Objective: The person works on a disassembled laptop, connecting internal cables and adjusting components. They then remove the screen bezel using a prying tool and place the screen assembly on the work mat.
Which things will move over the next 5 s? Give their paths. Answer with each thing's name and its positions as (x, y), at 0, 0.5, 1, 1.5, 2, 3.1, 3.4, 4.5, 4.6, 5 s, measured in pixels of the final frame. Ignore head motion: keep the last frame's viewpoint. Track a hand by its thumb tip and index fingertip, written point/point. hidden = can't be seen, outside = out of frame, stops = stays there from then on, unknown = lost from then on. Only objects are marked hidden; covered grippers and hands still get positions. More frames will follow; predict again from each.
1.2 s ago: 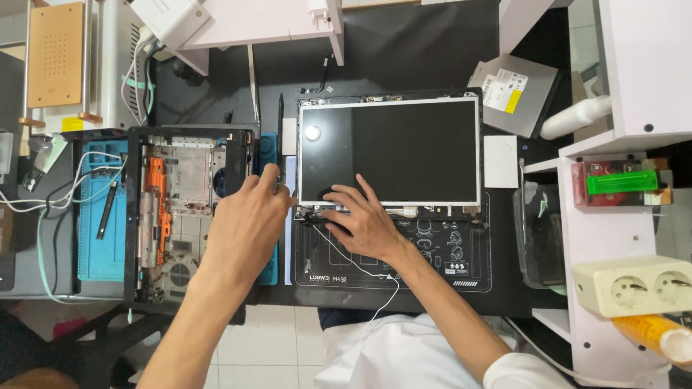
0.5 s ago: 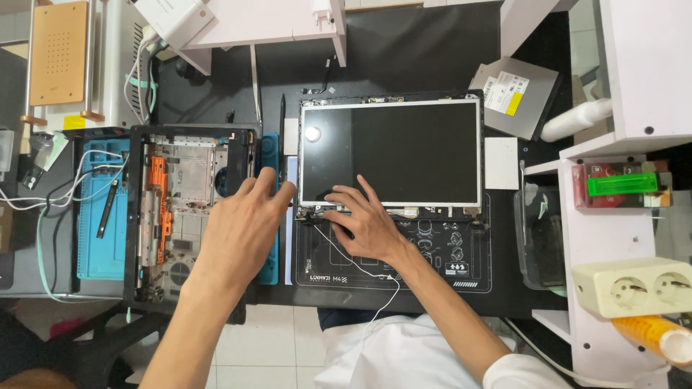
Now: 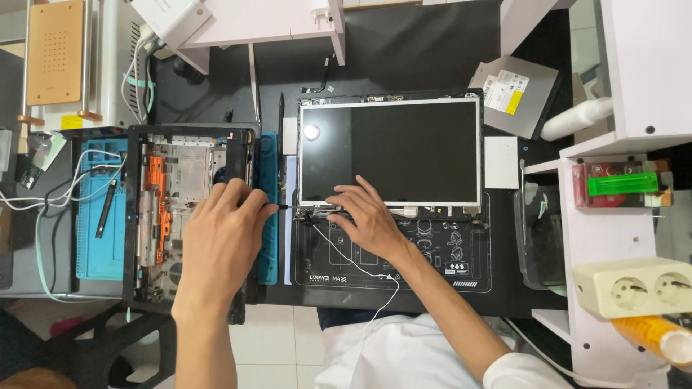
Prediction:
black-handled precision screwdriver: (277, 206) (244, 202) (222, 198) (239, 131) (265, 100) (278, 92) (280, 90) (279, 81) (284, 83) (291, 86)
left hand: (274, 206)/(260, 206) (229, 208)/(217, 207) (210, 202)/(199, 206) (236, 129)/(230, 128) (258, 98)/(255, 102) (272, 91)/(267, 93) (274, 89)/(268, 90) (272, 81)/(269, 66) (281, 79)/(266, 72) (281, 85)/(277, 73)
right hand: (329, 219)/(331, 204) (317, 206)/(321, 203) (278, 207)/(271, 190) (306, 186)/(300, 150) stops

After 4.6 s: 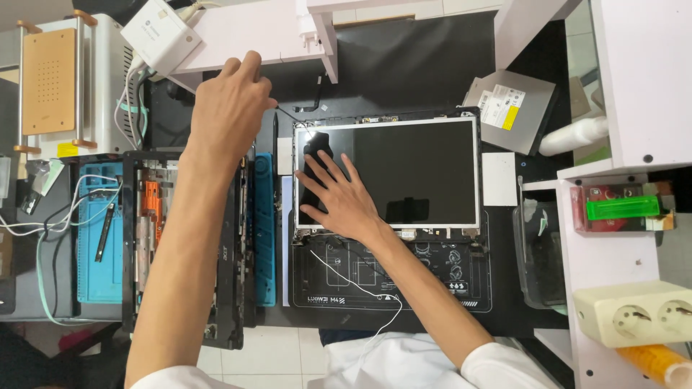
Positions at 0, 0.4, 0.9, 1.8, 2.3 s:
black-handled precision screwdriver: (276, 106) (283, 109) (287, 113) (278, 111) (263, 115)
left hand: (272, 102)/(257, 96) (273, 109)/(268, 97) (284, 111)/(272, 90) (280, 115)/(267, 92) (259, 112)/(242, 111)

